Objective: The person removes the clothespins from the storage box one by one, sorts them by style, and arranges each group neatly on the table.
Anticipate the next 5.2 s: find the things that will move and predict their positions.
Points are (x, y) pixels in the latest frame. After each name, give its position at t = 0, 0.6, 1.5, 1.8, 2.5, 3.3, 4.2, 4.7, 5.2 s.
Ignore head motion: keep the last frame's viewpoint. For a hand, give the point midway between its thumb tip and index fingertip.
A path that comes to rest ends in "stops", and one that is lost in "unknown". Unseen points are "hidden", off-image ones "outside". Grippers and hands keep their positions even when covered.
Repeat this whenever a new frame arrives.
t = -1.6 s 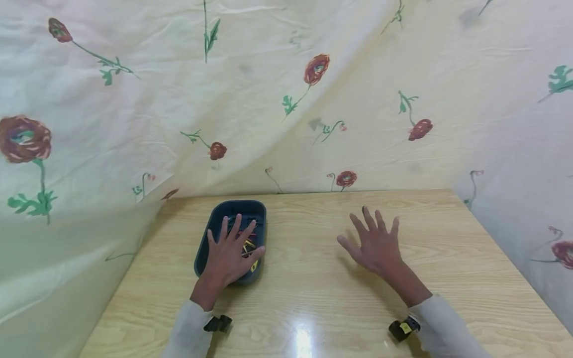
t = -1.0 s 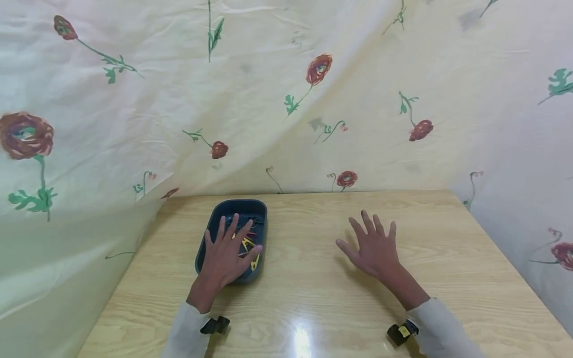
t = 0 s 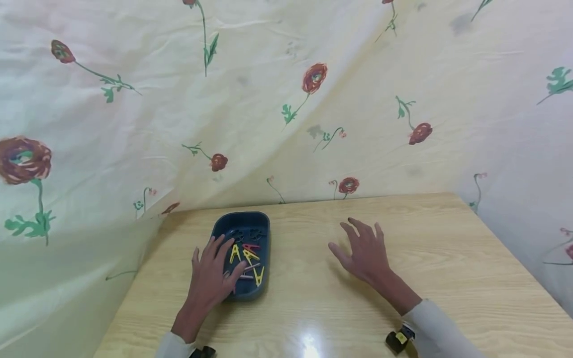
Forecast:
left hand: (248, 252) (239, 260) (227, 267) stops
right hand: (346, 235) (328, 238) (288, 235) (274, 239) (255, 244) (253, 242) (254, 241) (253, 238) (253, 230)

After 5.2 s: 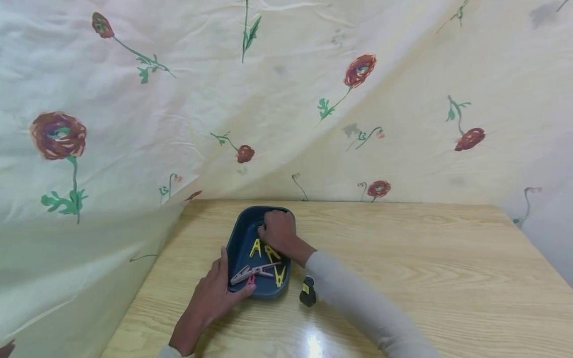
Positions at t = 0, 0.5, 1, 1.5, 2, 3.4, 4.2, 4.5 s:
dark green clip: (262, 224) (267, 218) (282, 210) (304, 211) (313, 227) stops
right hand: (277, 228) (282, 224) (297, 216) (318, 218) (327, 232) (324, 227) (293, 221) (286, 222)

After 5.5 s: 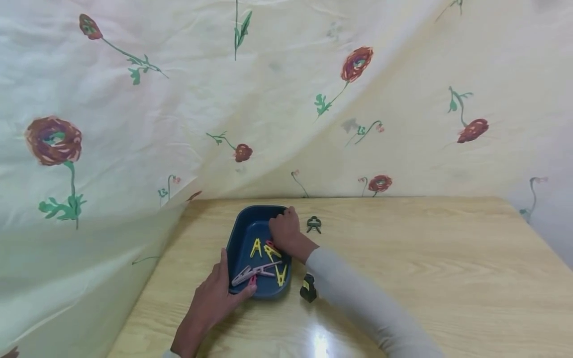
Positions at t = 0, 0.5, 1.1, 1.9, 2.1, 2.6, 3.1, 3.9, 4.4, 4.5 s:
dark green clip: hidden hidden (267, 241) (272, 222) (281, 219) (310, 215) (338, 218) (356, 227) stops
right hand: (286, 232) (284, 240) (285, 235) (290, 224) (301, 220) (330, 218) (356, 221) (372, 236) (376, 229) (376, 227)

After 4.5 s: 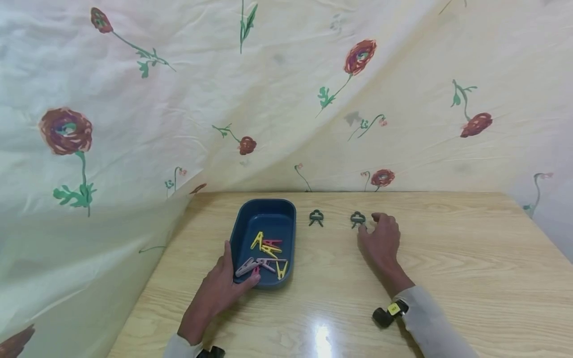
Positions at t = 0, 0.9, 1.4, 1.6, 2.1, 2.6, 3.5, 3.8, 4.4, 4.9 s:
red clothespin: (272, 243) (272, 243) (272, 243) (272, 243) (269, 240) (269, 240) (265, 232) (270, 223) (302, 214) (304, 236)
right hand: (377, 220) (323, 220) (286, 233) (282, 236) (285, 241) (285, 240) (281, 236) (285, 226) (317, 224) (322, 244)

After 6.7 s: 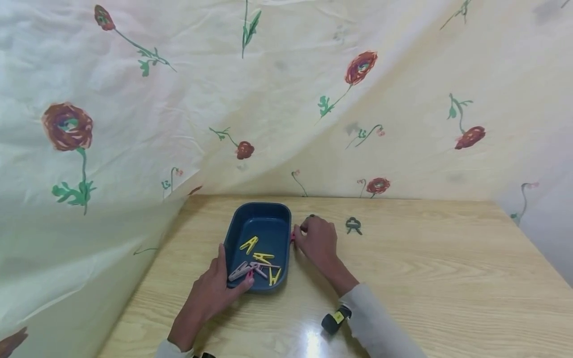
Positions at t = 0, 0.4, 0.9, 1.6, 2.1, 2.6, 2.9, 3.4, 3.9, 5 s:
yellow clothespin: (262, 258) (262, 258) (262, 258) (260, 257) (257, 252) (256, 242) (262, 231) (274, 226) (292, 229) (314, 245)
right hand: (307, 232) (282, 231) (280, 252) (277, 252) (277, 252) (273, 246) (275, 233) (288, 227) (304, 233) (327, 249)

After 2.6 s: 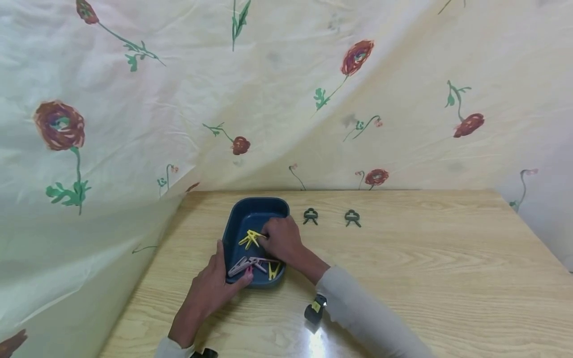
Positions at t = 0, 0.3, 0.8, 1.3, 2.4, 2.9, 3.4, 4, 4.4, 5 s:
yellow clothespin: (255, 237) (260, 226) (273, 220) (291, 223) (314, 238) stops
right hand: (272, 240) (274, 227) (286, 221) (303, 226) (326, 241) (325, 246) (325, 245) (317, 234) (298, 232) (265, 235)

